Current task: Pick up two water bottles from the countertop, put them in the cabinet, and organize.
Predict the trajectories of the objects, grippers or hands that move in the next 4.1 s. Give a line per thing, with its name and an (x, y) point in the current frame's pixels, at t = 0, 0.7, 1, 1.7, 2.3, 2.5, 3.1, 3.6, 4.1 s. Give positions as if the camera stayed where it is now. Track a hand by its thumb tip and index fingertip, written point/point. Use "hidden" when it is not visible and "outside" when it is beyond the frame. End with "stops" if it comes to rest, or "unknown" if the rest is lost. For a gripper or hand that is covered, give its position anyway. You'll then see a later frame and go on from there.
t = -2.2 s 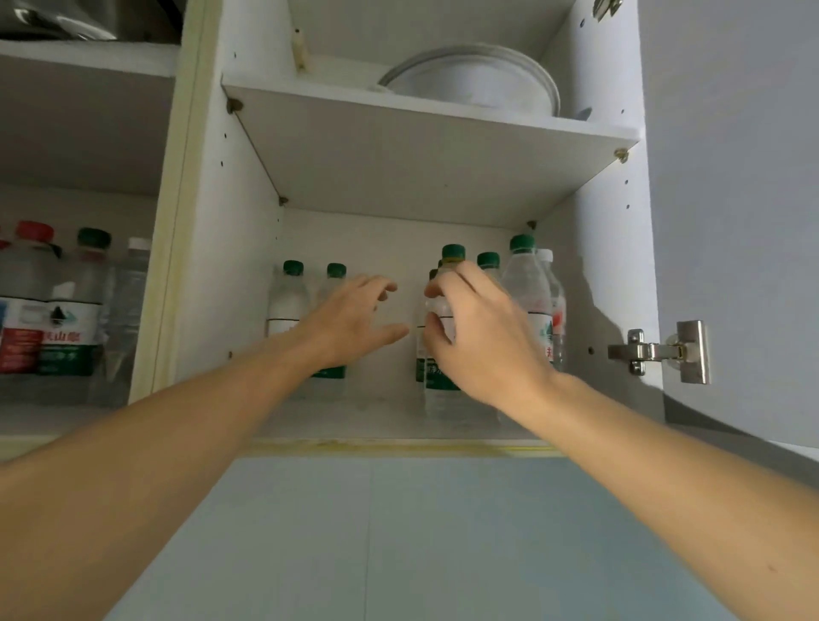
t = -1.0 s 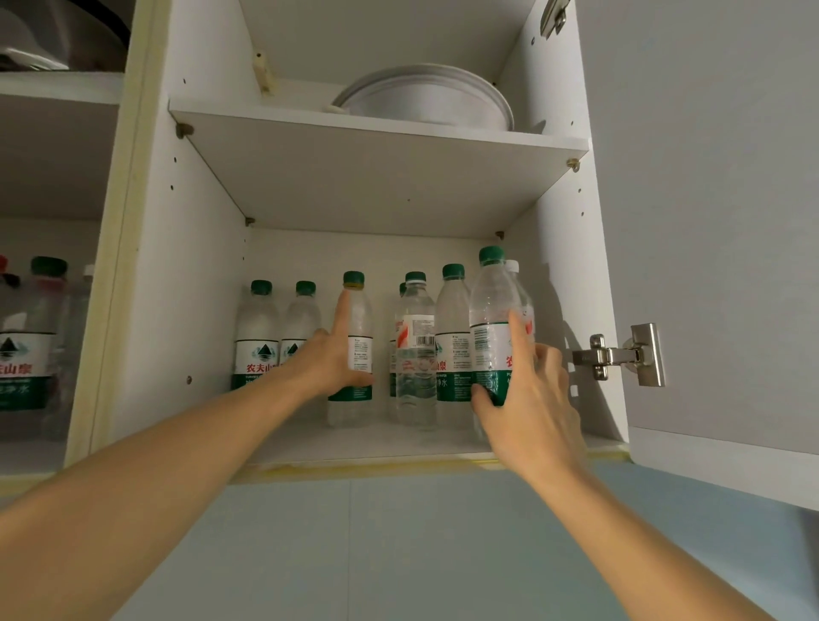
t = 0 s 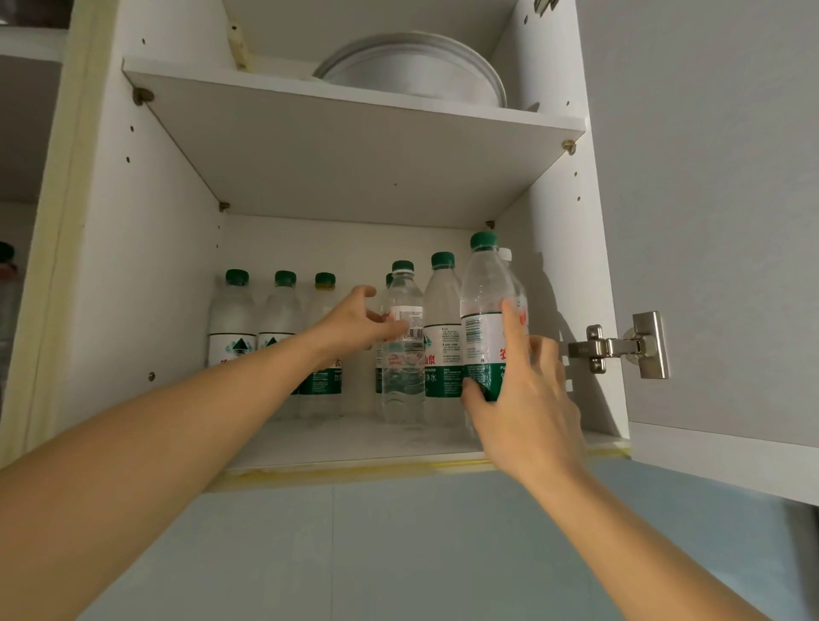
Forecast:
green-capped bottle with red and white label: (403, 343) (383, 343) (351, 346) (361, 347) (369, 347) (372, 347) (369, 339) stops
green-capped bottle with green and white label: (488, 330) (490, 332) (489, 333) (490, 333) (490, 332) (491, 333) (444, 333) (329, 336) (240, 333)
white-capped bottle with red and white label: (518, 307) (518, 307) (518, 307) (518, 307) (518, 307) (518, 307) (518, 307) (502, 335) (504, 333)
left hand: (406, 326)/(376, 289) (394, 336)/(369, 302) (365, 339)/(351, 320) (373, 386)/(380, 299) (384, 385)/(377, 295) (388, 384)/(380, 298) (484, 326)/(438, 289) (374, 337)/(317, 279) (298, 338)/(202, 261)
right hand: (469, 377)/(513, 298) (469, 378)/(512, 300) (469, 378)/(512, 300) (469, 379)/(513, 301) (470, 379)/(513, 301) (468, 380)/(519, 303) (477, 377)/(480, 334) (482, 378)/(531, 332) (482, 386)/(521, 343)

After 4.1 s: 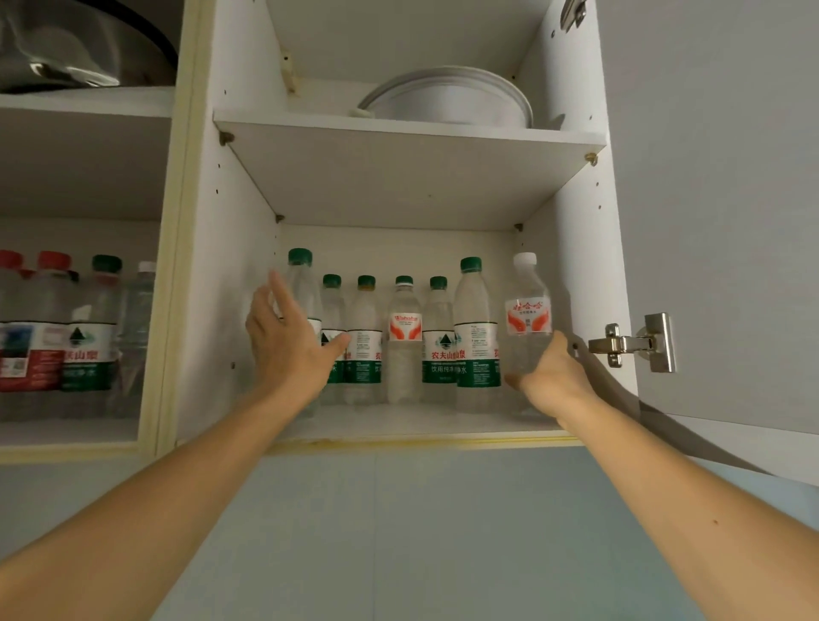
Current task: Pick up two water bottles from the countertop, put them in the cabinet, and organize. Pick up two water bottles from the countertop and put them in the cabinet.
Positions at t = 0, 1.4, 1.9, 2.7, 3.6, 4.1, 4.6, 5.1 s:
white-capped bottle with red and white label: (529, 330) (521, 334) (507, 336) (506, 336) (509, 337) (512, 334) (512, 334) hidden
left hand: (348, 335)/(272, 271) (495, 370)/(490, 294) (470, 372)/(479, 307) (474, 368)/(470, 301) (465, 368)/(468, 319) (419, 327)/(412, 310) (260, 599)/(265, 608) outside
right hand: (508, 378)/(544, 339) (505, 380)/(538, 349) (496, 362)/(502, 347) (509, 355)/(499, 295) (508, 372)/(510, 310) (456, 361)/(465, 346) outside outside

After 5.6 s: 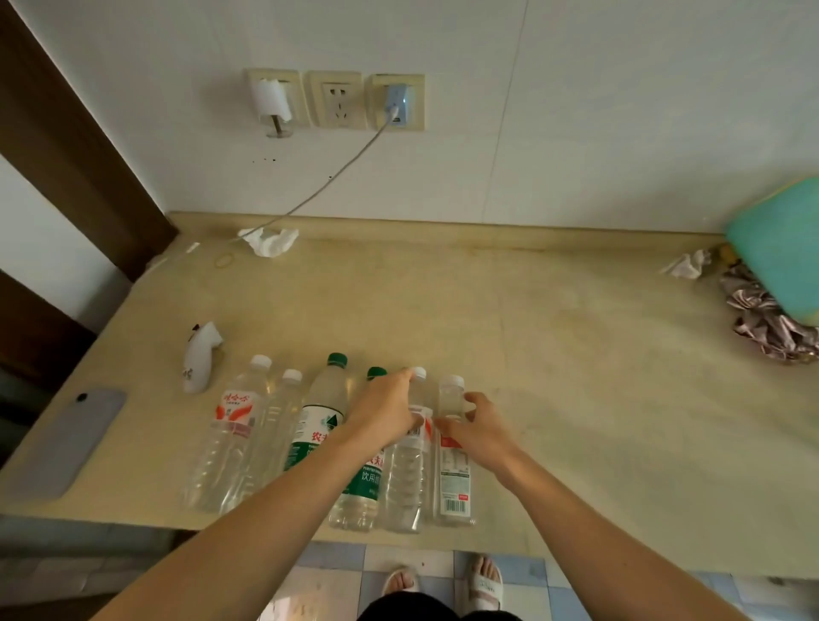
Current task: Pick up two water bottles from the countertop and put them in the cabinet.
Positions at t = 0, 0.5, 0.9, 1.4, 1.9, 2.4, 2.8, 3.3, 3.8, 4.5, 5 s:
white-capped bottle with red and white barcode label: (408, 455) (434, 454) (444, 446) (462, 431) (493, 378) (492, 370) (480, 368) (476, 334) outside hidden hidden
square clear bottle with red label and wide cap: (453, 455) (500, 450) (509, 444) (533, 424) (556, 372) (547, 373) (525, 374) (557, 352) outside hidden hidden
left hand: (423, 413)/(421, 365) (457, 424)/(433, 380) (464, 427)/(443, 391) (469, 410)/(442, 361) (480, 391)/(459, 346) (495, 413)/(448, 340) (489, 413)/(452, 363) (483, 381)/(458, 342) outside unknown
right hand: (432, 417)/(462, 394) (480, 418)/(502, 397) (479, 414)/(496, 403) (494, 386)/(500, 377) (509, 368)/(530, 334) (508, 385)/(529, 344) (496, 416)/(504, 373) (512, 390)/(525, 355) (780, 13)/outside unknown

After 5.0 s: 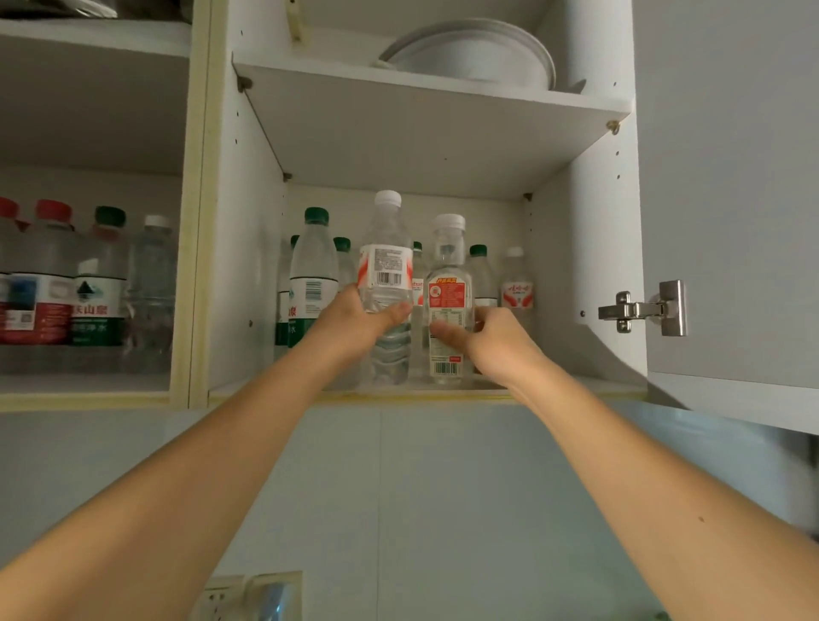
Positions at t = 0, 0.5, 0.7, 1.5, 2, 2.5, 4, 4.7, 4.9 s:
left hand: (410, 297)/(393, 283) (415, 311)/(394, 295) (401, 318)/(376, 296) outside outside outside outside outside outside
right hand: (430, 319)/(435, 320) (433, 332)/(463, 318) (435, 334)/(469, 296) outside outside outside outside outside outside

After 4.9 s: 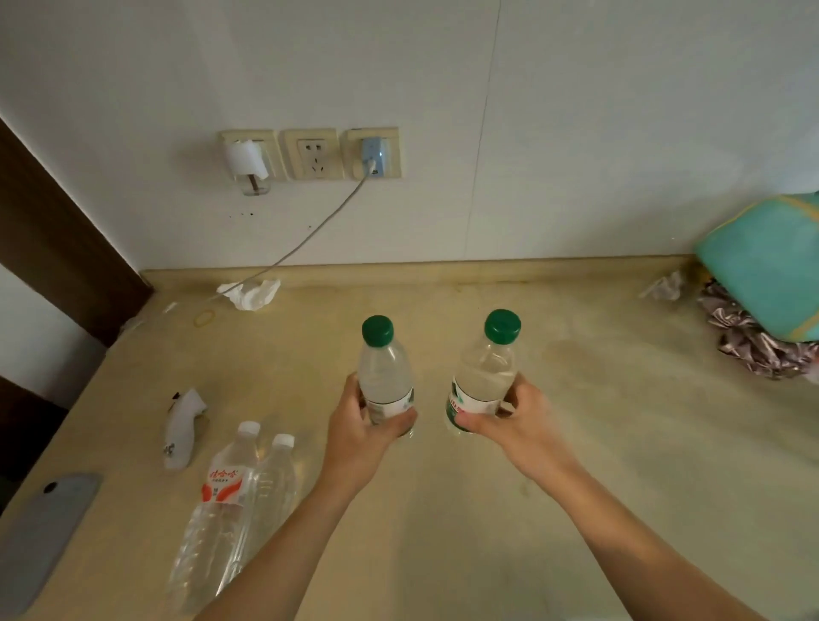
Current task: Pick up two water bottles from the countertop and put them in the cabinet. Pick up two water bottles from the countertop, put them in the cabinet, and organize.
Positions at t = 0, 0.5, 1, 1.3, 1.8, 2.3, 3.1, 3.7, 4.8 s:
green-capped bottle with green and white label: (385, 378) outside hidden hidden hidden hidden hidden hidden hidden
white-capped bottle with red and white label: (218, 512) (218, 512) (218, 512) (218, 512) (218, 512) (218, 512) (218, 512) (218, 512) (328, 517)
unlabelled clear bottle with white cap: (265, 506) (265, 506) (265, 506) (265, 506) (265, 506) (265, 506) (265, 506) (265, 506) (371, 529)
left hand: (417, 416)/(389, 380) (564, 21)/outside unknown
right hand: (457, 421)/(473, 385) (710, 9)/outside unknown

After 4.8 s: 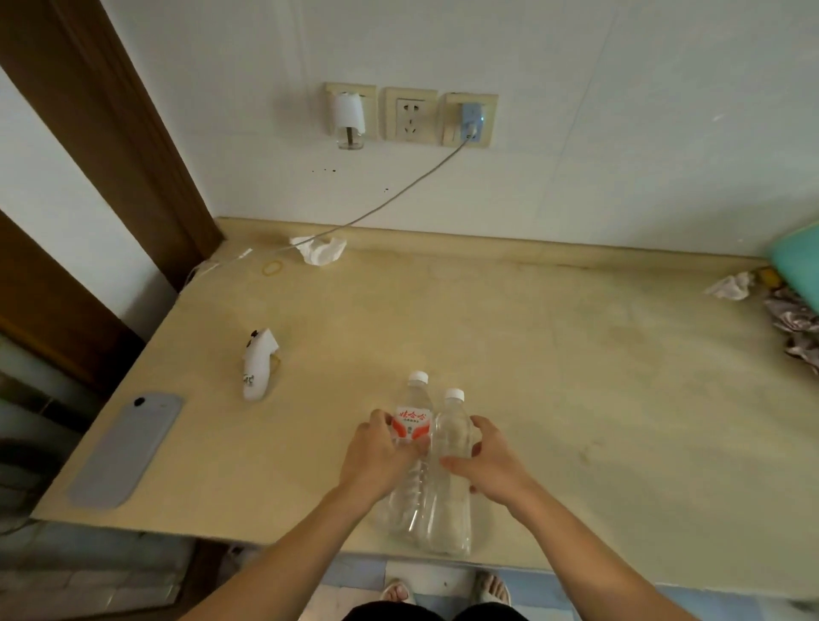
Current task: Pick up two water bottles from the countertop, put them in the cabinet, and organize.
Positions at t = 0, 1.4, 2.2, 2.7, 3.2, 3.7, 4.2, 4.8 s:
white-capped bottle with red and white label: (411, 455) (512, 406) (510, 364) (498, 363) (607, 204) hidden hidden hidden
unlabelled clear bottle with white cap: (449, 471) (567, 393) (566, 395) (560, 396) (724, 266) hidden hidden hidden
left hand: (435, 431)/(399, 427) (513, 405)/(501, 361) (513, 397)/(479, 349) (501, 403)/(477, 366) (589, 277)/(564, 220) unknown
right hand: (442, 460)/(462, 427) (537, 402)/(557, 358) (536, 434)/(551, 381) (527, 429)/(539, 396) (631, 309)/(658, 294) unknown

